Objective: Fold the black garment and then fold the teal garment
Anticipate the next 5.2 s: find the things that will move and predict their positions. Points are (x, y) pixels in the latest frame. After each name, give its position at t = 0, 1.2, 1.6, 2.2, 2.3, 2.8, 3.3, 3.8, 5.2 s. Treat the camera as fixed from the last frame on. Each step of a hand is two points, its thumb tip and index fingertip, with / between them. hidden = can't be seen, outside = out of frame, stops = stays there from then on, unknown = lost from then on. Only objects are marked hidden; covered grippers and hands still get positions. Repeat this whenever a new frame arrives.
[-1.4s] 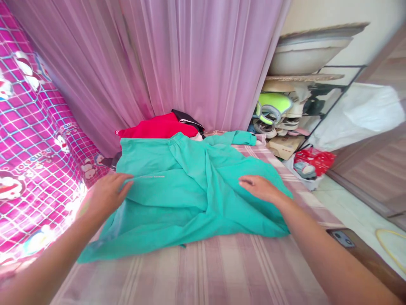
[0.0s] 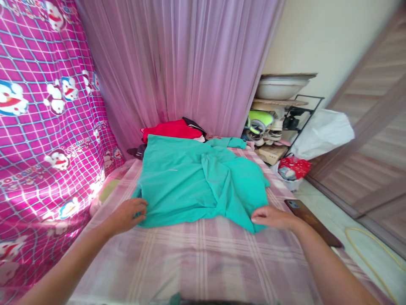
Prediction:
left hand: (147, 215)/(143, 218) (137, 206)/(138, 199) (129, 204)/(128, 198) (162, 208)/(163, 202) (161, 208)/(162, 202) (162, 213)/(163, 206) (163, 204)/(163, 206) (174, 219)/(176, 214) (198, 213)/(209, 203)
right hand: (251, 218)/(257, 224) (267, 197)/(271, 189) (267, 201)/(267, 196) unknown

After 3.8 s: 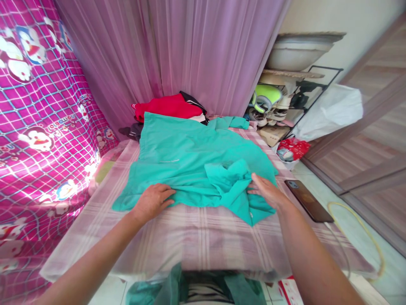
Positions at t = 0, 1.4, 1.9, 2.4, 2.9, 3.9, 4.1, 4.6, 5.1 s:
teal jacket: (198, 163) (199, 163) (200, 163) (203, 165) (200, 167) (200, 175) (196, 177) (199, 172) (199, 172)
left hand: (175, 201)/(176, 195) (199, 195)/(211, 185) (190, 196)/(195, 195) (191, 195)/(189, 191) (196, 211)/(193, 212) (194, 170)/(194, 163) (187, 167)/(187, 163) (166, 124)/(164, 119) (162, 117)/(157, 118)
right hand: (247, 174)/(240, 178) (217, 205)/(210, 201) (245, 209)/(237, 200) (254, 215)/(263, 220) (230, 206)/(224, 205) (239, 166)/(239, 158) (242, 170)/(244, 163) stops

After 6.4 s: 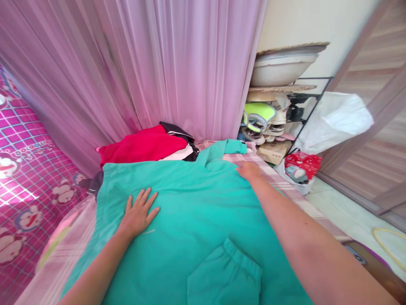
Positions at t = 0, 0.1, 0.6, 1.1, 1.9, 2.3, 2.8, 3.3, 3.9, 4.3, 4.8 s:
teal jacket: (190, 230) (190, 231) (191, 228) (188, 234) (188, 232) (189, 233) (179, 236) (177, 233) (187, 232) (184, 230) (184, 228)
left hand: (157, 208)/(157, 193) (158, 208)/(157, 193) (158, 207)/(157, 193) (157, 206)/(157, 192) (156, 206)/(156, 192) (156, 206)/(156, 192) (163, 202)/(162, 190) (254, 197)/(248, 186) (242, 179)/(248, 178) (255, 200)/(254, 187) (276, 220)/(273, 197)
right hand: (236, 168)/(239, 164) (234, 168)/(237, 167) (219, 176)/(219, 168) (237, 196)/(238, 185) (278, 198)/(288, 202) (283, 202)/(285, 196) (244, 226)/(241, 224) (239, 237)/(237, 238) (262, 199)/(258, 192) (288, 191)/(285, 201) (313, 214)/(305, 201)

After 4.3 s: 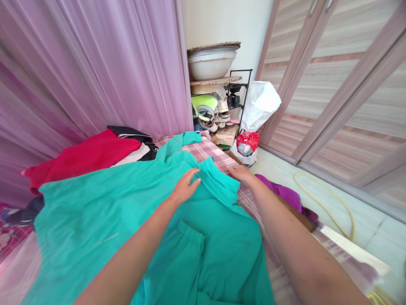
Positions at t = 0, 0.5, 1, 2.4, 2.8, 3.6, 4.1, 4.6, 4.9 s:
teal jacket: (146, 225) (145, 223) (146, 221) (166, 233) (166, 228) (162, 229) stops
left hand: (201, 179)/(201, 169) (218, 189)/(216, 174) (208, 196)/(203, 181) (74, 294)/(79, 273) outside outside outside (118, 244)/(120, 227) (97, 239)/(94, 225)
right hand: (226, 166)/(227, 174) (238, 177)/(235, 170) (213, 187)/(211, 175) (219, 211)/(217, 201) (219, 211)/(218, 202) (218, 210)/(217, 201) (217, 214)/(215, 204) stops

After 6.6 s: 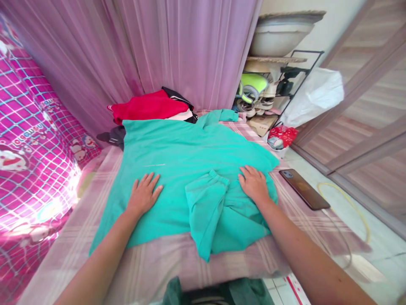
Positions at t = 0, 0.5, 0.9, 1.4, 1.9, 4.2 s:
teal jacket: (189, 175) (186, 175) (187, 173) (187, 172) (187, 167) (191, 158)
right hand: (240, 175)/(239, 168) (240, 175)/(239, 168) (235, 174)/(232, 172) (221, 185)/(226, 185) (249, 85)/(247, 85) (261, 186)/(256, 174)

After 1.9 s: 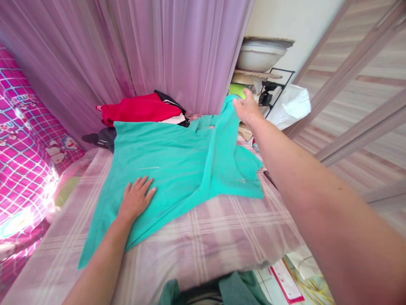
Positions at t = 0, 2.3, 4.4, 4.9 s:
teal jacket: (181, 169) (184, 160) hidden (177, 169)
right hand: (238, 95)/(236, 95) (250, 185)/(245, 175) unknown

